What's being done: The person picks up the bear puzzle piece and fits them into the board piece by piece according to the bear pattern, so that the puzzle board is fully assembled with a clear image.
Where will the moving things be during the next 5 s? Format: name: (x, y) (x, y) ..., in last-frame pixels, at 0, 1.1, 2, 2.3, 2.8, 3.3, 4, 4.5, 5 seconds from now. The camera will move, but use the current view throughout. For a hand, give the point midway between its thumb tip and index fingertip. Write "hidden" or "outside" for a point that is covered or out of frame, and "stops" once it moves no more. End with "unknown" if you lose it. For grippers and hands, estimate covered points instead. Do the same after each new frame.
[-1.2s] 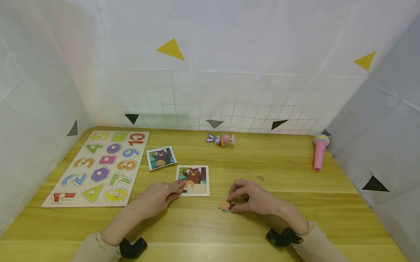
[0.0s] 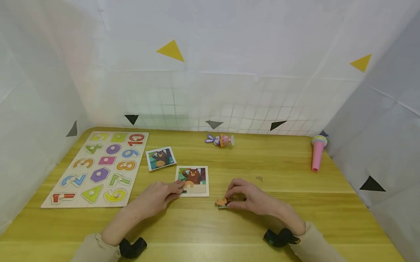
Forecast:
orange and brown bear-belly puzzle piece: (222, 203) (193, 185) stops
left hand: (186, 194) (187, 193) (188, 191) (188, 192) (188, 192) (189, 193) (193, 195) (197, 196) (199, 197)
right hand: (230, 204) (202, 185) (199, 189) (198, 190) (199, 190) (200, 190) stops

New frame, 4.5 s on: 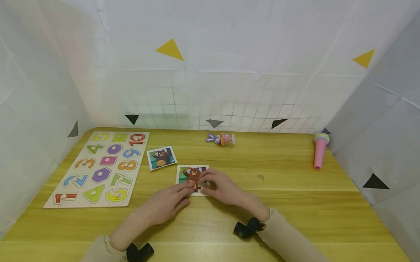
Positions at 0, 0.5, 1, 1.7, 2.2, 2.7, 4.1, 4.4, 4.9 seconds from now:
teal and brown corner puzzle piece: hidden hidden (250, 203) (250, 203) (250, 202) (251, 199) (244, 191) (232, 188) (211, 186)
right hand: (203, 188) (204, 190) (223, 185) (252, 193) (255, 200) (256, 199) (250, 192) (238, 189) (216, 184)

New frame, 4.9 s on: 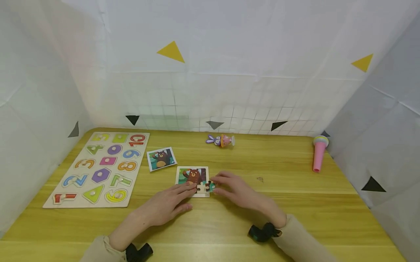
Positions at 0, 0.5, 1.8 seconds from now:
right hand: (215, 185) (207, 183) (206, 189)

